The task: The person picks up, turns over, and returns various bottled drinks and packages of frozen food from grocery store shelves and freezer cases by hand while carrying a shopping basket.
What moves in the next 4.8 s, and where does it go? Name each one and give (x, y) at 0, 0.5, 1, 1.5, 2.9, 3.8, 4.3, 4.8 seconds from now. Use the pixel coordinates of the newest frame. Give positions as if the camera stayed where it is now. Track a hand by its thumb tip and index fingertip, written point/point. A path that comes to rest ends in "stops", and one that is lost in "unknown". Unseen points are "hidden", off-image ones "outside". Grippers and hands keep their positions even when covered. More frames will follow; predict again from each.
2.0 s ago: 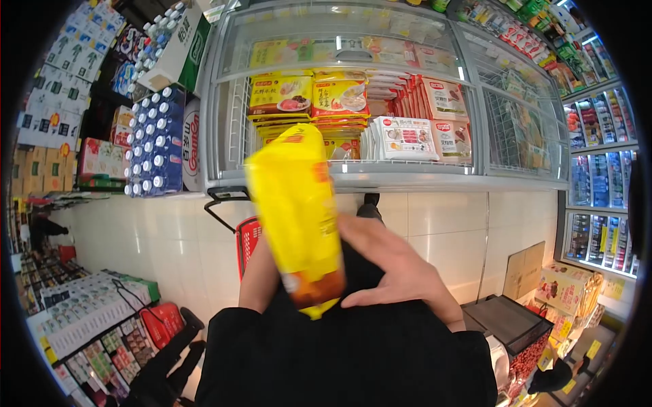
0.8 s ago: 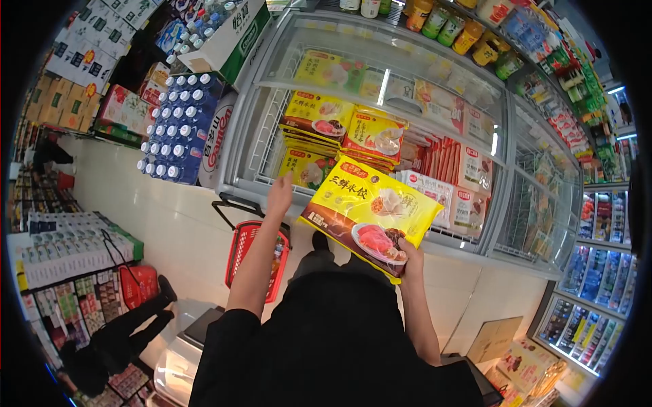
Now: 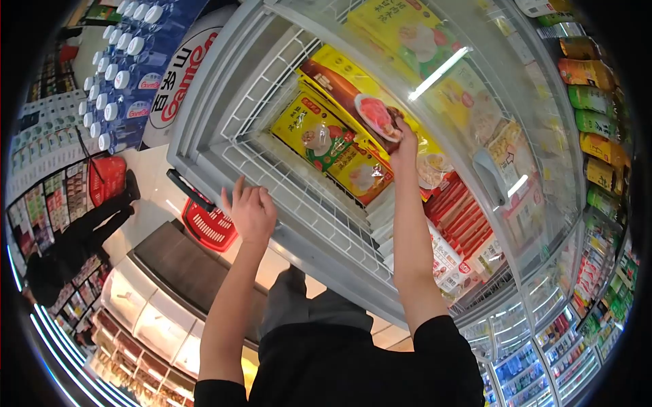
yellow dumpling bag: (362, 94) (363, 80) stops
white and orange peanut rice ball bag: (512, 163) (512, 163) (512, 163) (513, 163) (315, 351) (329, 362) (333, 308) (372, 296)
left hand: (262, 190)/(263, 192) (262, 192)/(264, 195) (264, 192)/(264, 194) (265, 191)/(263, 195) (245, 375)/(283, 360) outside outside/(280, 387) (345, 332)/(356, 304)
right hand: (398, 119)/(393, 114) (431, 167)/(424, 164) (507, 175)/(499, 167) (516, 173)/(512, 163) outside/(354, 397) (347, 391)/(357, 365) (363, 390)/(383, 361) (392, 351)/(388, 329)

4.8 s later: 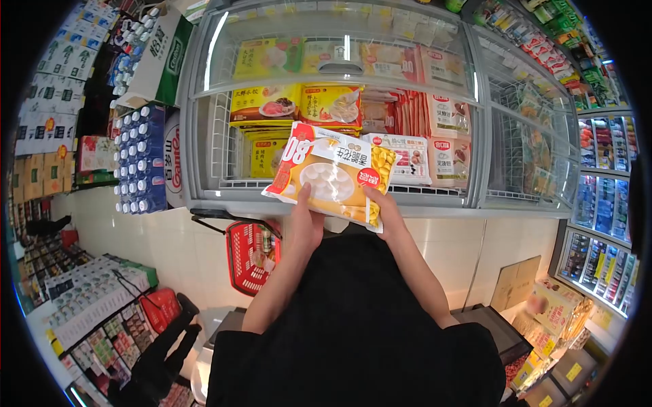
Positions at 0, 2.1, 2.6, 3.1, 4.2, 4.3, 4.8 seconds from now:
white and orange peanut rice ball bag: (331, 175) (391, 55) stops
red shopping basket: (254, 256) (254, 256) (254, 256) (249, 254) (269, 254) (270, 257) (270, 265)
sliding glass freezer lid: (336, 53) (336, 53) (336, 53) (336, 53) (333, 47) (334, 50) (333, 122)
left hand: (307, 186)/(314, 178) (309, 186)/(309, 184) (309, 187)/(304, 186) (202, 206)/(195, 215) (261, 267)/(263, 268) (271, 270)/(273, 270) (267, 280)/(270, 282)
right hand: (367, 188)/(359, 183) (385, 98)/(385, 97) (393, 166)/(392, 160) (385, 233)/(387, 227) (341, 77)/(345, 60) (339, 80)/(345, 63) (343, 180)/(344, 158)

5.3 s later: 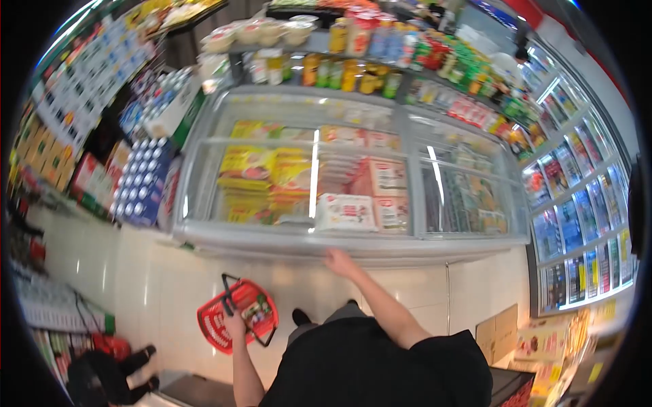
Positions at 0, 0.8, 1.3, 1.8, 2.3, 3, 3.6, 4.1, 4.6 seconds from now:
red shopping basket: (237, 315) (279, 328) (312, 324) (319, 319) (364, 309) (389, 307) stops
sliding glass freezer lid: (471, 198) (471, 198) (471, 198) (471, 198) (471, 198) (471, 198) (476, 207) (471, 194) (457, 165)
left hand: (233, 310)/(237, 312) (333, 334)/(332, 342) (367, 286)/(372, 301) (392, 287)/(386, 304) (446, 276)/(440, 292) (411, 249)/(412, 249) (492, 230)/(492, 223) (488, 209)/(488, 204) (495, 202)/(493, 195)
right hand: (326, 260)/(328, 249) (438, 359)/(435, 359) (460, 337)/(456, 337) (478, 310)/(476, 311) (508, 270)/(506, 272) (504, 284)/(503, 286) (502, 225)/(498, 228) (505, 209)/(500, 210) (498, 216)/(497, 216)

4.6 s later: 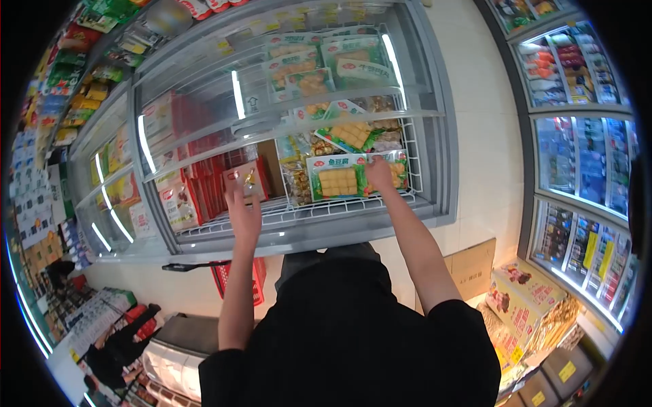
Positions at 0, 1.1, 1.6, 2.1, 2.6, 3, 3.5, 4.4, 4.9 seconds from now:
green and white fish tofu pack: (338, 177) (213, 302) (232, 313) (234, 316) (238, 299) (223, 278) (269, 261) (322, 181) (322, 181)
green and white fish roe bun pack: (392, 171) (392, 171) (392, 171) (392, 171) (392, 171) (392, 171) (392, 171) (392, 171) (374, 176)
right hand: (366, 163)/(371, 159) (235, 346)/(229, 343) (246, 335)/(237, 316) (257, 337)/(251, 327) (257, 311)/(257, 291) (237, 320)/(235, 299) (282, 261)/(282, 257) (353, 176)/(358, 167) (377, 168)/(381, 166)

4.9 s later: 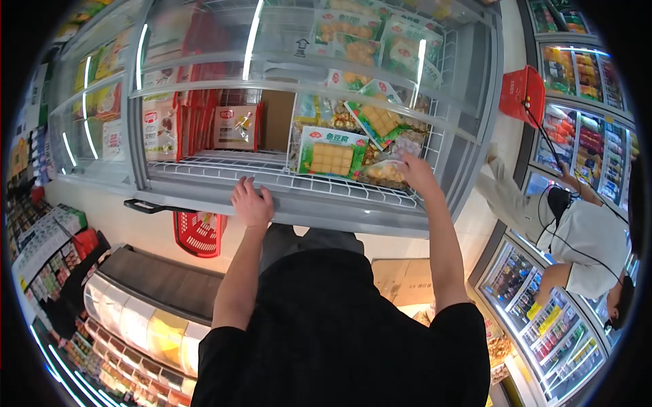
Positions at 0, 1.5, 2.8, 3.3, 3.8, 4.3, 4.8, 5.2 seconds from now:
green and white fish roe bun pack: (387, 170) (167, 274) (187, 232) (350, 184) (389, 169) stops
clear gold-edged meatball pack: hidden hidden (403, 142) (403, 142) (403, 142) (403, 142) (406, 135) (358, 191)
left hand: (260, 187)/(250, 177) (151, 315)/(146, 281) (198, 218)/(221, 217) (313, 194)/(301, 183) (279, 185)/(270, 178) (269, 181)/(265, 175) (269, 183)/(265, 178) (268, 216)/(280, 208)
right hand: (399, 166)/(402, 165) (194, 311)/(187, 296) (209, 323)/(191, 303) (378, 207)/(381, 193) (408, 178)/(410, 172) (400, 107)/(419, 106) (393, 142)/(401, 130) (339, 256)/(347, 231)

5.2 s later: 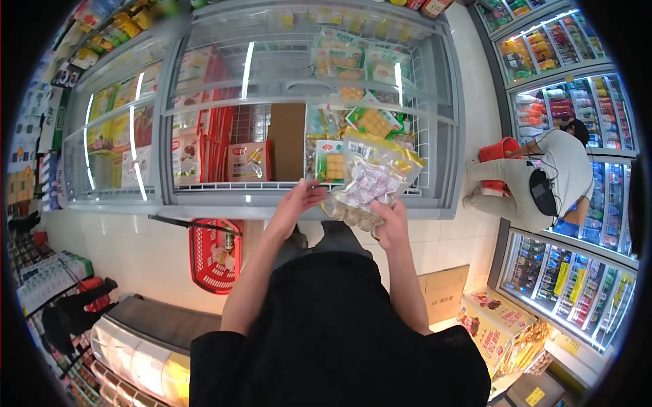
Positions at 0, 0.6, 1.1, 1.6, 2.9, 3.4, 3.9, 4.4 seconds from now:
clear gold-edged meatball pack: (371, 181) (301, 201) (281, 194) (291, 199) (315, 202) (379, 172) (362, 154) (371, 184)
left hand: (307, 184)/(314, 183) (253, 256)/(250, 250) (234, 252)/(230, 241) (235, 260)/(210, 248) (270, 203)/(285, 200) (400, 140)/(388, 136) (430, 113)/(450, 132) (393, 156)/(376, 152)
right hand: (373, 201)/(373, 184) (285, 262)/(289, 230) (280, 273)/(284, 232) (281, 245)/(285, 218) (359, 219)/(341, 197) (427, 179)/(420, 165) (463, 178)/(458, 156) (413, 166)/(407, 163)

